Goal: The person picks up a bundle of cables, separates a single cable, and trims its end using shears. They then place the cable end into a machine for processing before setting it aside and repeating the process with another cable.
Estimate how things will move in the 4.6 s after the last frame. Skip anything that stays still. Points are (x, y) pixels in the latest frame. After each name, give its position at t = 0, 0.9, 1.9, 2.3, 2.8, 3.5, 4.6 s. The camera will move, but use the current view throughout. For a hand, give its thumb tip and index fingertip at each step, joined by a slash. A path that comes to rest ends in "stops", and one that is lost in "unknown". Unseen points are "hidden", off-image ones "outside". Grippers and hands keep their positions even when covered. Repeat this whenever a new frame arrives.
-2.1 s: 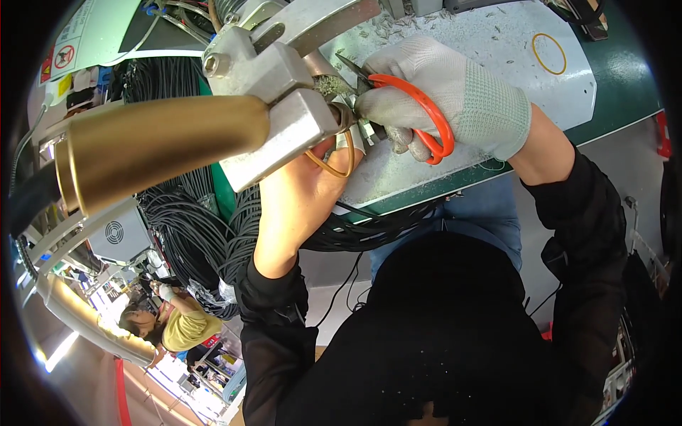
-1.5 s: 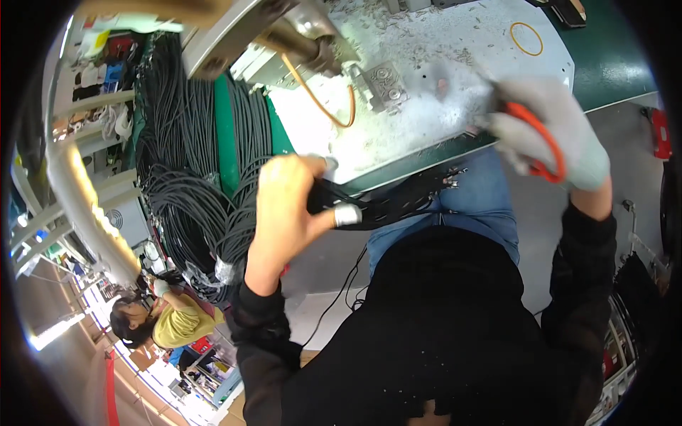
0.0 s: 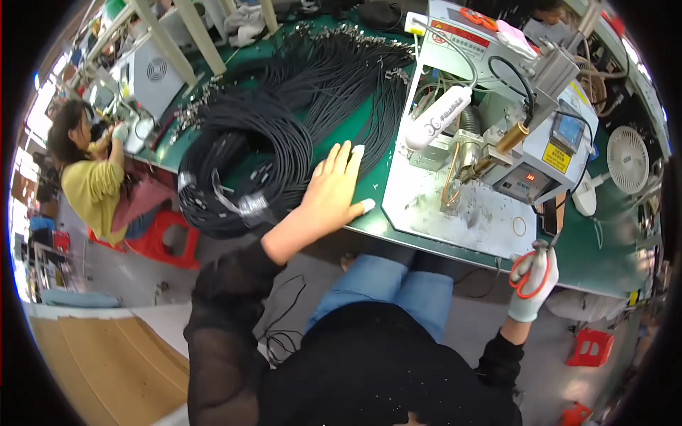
red-handled shears: (536, 264) (532, 284) (478, 284) (544, 332) (493, 348) (482, 252) (486, 284)
bundle of black cables: (357, 112) (327, 91) stops
bundle of black cables: (256, 144) (317, 123) (318, 115) (284, 191) (365, 226) (335, 210) (359, 214)
left hand: (365, 193)/(356, 149) (347, 40)/(363, 56) outside (488, 312)/(493, 298) (450, 349)/(452, 345) (428, 298)/(428, 285) (450, 287)/(457, 275)
right hand: (544, 249)/(535, 245) (540, 270)/(534, 265) (473, 271)/(477, 264) (567, 298)/(566, 277) (489, 343)/(495, 323) (458, 262)/(455, 244) (477, 278)/(468, 287)

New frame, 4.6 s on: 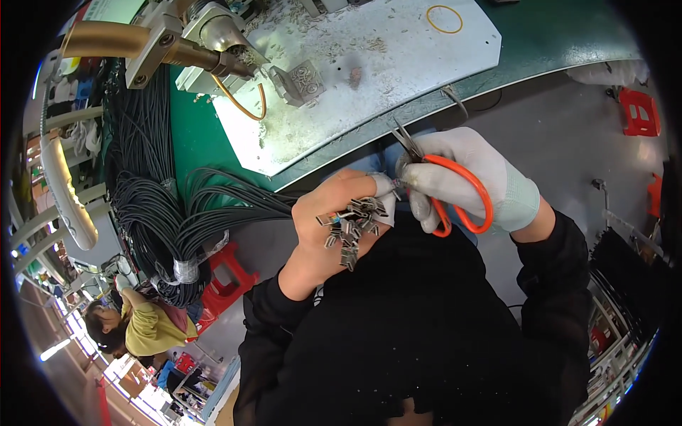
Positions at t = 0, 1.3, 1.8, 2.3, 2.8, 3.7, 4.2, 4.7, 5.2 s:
red-handled shears: (437, 164) (372, 206) (370, 194) (337, 79) (307, 62) (306, 61) (418, 99) (393, 156) (407, 177)
bundle of black cables: (229, 204) (204, 219) (205, 220) (194, 224) (250, 200) (251, 196) (194, 214) (205, 214) (212, 211)
single black cable: (394, 186) (357, 162) (357, 149) (285, 101) (295, 96) (296, 96) (365, 194) hidden hidden
left hand: (386, 199)/(375, 183) (334, 178)/(312, 169) (326, 169)/(314, 164) (261, 117)/(260, 110) (270, 100)/(268, 97) (277, 105)/(272, 101) (298, 169)/(301, 161) (338, 179)/(330, 158) (349, 165)/(335, 158)
right hand: (408, 171)/(410, 184) (356, 205)/(351, 177) (356, 184)/(353, 172) (316, 89)/(337, 105) (286, 79)/(311, 90) (281, 88)/(306, 90) (388, 99)/(396, 89) (369, 156)/(380, 148) (394, 154)/(395, 136)

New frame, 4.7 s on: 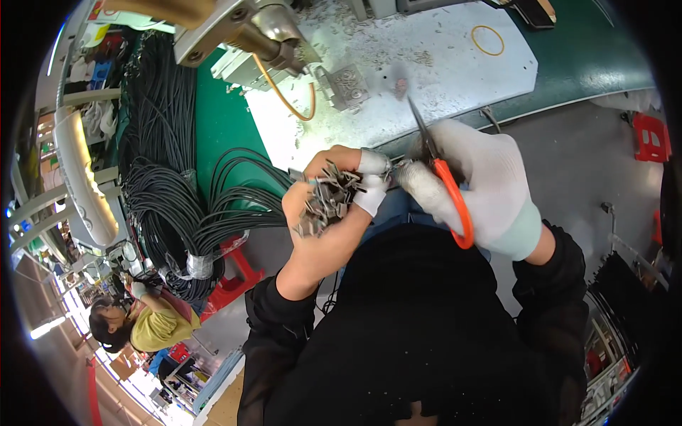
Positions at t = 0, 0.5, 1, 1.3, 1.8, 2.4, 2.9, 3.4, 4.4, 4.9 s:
red-handled shears: (442, 173) (453, 195) (432, 210) (412, 204) (412, 169) (360, 67) (356, 67) (351, 69) (408, 164) (467, 228)
bundle of black cables: (240, 211) (248, 209) (242, 212) (239, 215) (221, 218) (282, 196) (282, 194) (282, 195) (238, 205) (251, 220)
left hand: (381, 188)/(377, 167) (394, 176)/(381, 167) (397, 182)/(380, 165) (380, 176)/(360, 156) (312, 153)/(313, 144) (311, 103)/(308, 95) (314, 109)/(308, 101) (311, 109)/(307, 99) (366, 176)/(360, 167) (403, 204)/(402, 189)
right hand: (421, 170)/(429, 163) (442, 171)/(447, 154) (411, 208)/(416, 191) (409, 186)/(410, 168) (378, 169)/(382, 171) (337, 77)/(360, 94) (334, 81)/(352, 96) (331, 84)/(350, 95) (382, 160)/(399, 169) (451, 196)/(457, 183)

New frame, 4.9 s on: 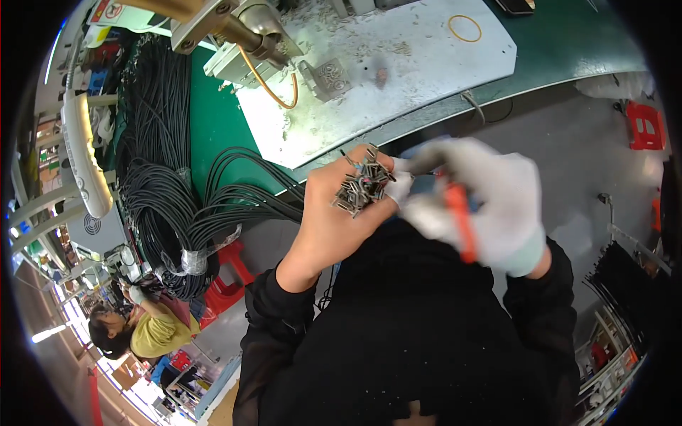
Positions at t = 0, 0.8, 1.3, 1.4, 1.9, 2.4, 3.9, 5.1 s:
red-handled shears: (456, 202) (489, 192) (474, 178) (461, 167) (437, 150) (455, 193) (339, 53) (344, 57)
bundle of black cables: (243, 204) (258, 204) (264, 197) (262, 197) (261, 199) (249, 198) (271, 188) (270, 197)
left hand: (392, 186)/(391, 171) (425, 226)/(433, 209) (420, 168)/(407, 154) (417, 170)/(404, 156) (417, 172)/(401, 154) (407, 149)/(390, 143) (303, 95)/(305, 88) (299, 99)/(299, 87)
right hand: (437, 170)/(443, 159) (466, 192)/(463, 187) (489, 176)/(483, 152) (495, 172)/(488, 151) (487, 175)/(481, 153) (444, 189)/(444, 171) (313, 72)/(339, 79) (325, 74)/(343, 93)

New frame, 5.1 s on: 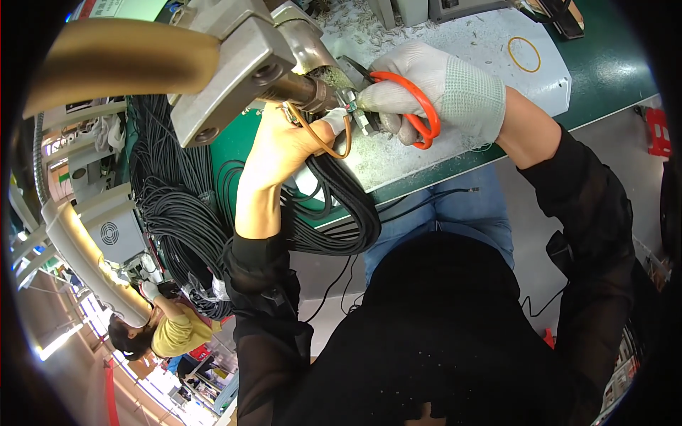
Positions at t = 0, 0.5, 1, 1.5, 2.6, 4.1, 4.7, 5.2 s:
red-handled shears: (390, 80) (383, 76) (384, 76) (384, 81) (481, 210) (457, 279) (468, 257) (432, 241)
bundle of black cables: (309, 240) (310, 237) (310, 236) (313, 232) (264, 268) (274, 288) (266, 277) (263, 269)
left hand: (335, 127)/(334, 111) (340, 121)/(337, 98) (339, 120)/(338, 100) (335, 119)/(322, 118) (418, 238)/(414, 222) (408, 263)/(403, 246) (411, 228)/(396, 216) (395, 214)/(380, 202)
right hand: (369, 104)/(388, 123) (357, 104)/(382, 116) (358, 104)/(383, 118) (360, 109)/(381, 115) (451, 227)/(461, 221) (441, 253)/(449, 248) (441, 268)/(445, 251) (429, 222)/(430, 209)

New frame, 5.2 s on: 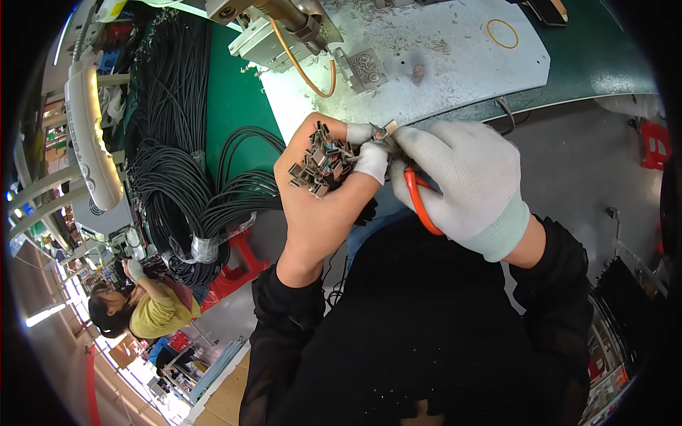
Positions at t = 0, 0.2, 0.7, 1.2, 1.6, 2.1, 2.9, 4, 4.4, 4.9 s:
red-handled shears: (412, 183) (421, 178) (388, 54) (377, 46) (375, 47) (374, 48) (417, 164) (469, 127) (435, 165) (418, 172)
bundle of black cables: (243, 197) (240, 196) (302, 196) (299, 179) (298, 179) (297, 186) (241, 196) (257, 188) (256, 188) (241, 191)
left hand: (376, 152)/(362, 139) (370, 151)/(359, 140) (319, 78)/(321, 77) (327, 78)/(324, 81) (329, 81)/(319, 76) (328, 81)/(328, 82) (391, 197)/(393, 186) (410, 164)/(399, 137) (386, 177)/(380, 148) (376, 147)/(357, 128)
right hand: (410, 163)/(411, 150) (396, 193)/(395, 186) (366, 64)/(381, 83) (355, 58)/(377, 77) (353, 75)/(370, 74) (350, 61)/(369, 77) (395, 174)/(405, 163) (437, 135)/(445, 164) (407, 173)/(417, 157) (412, 155)/(418, 136)

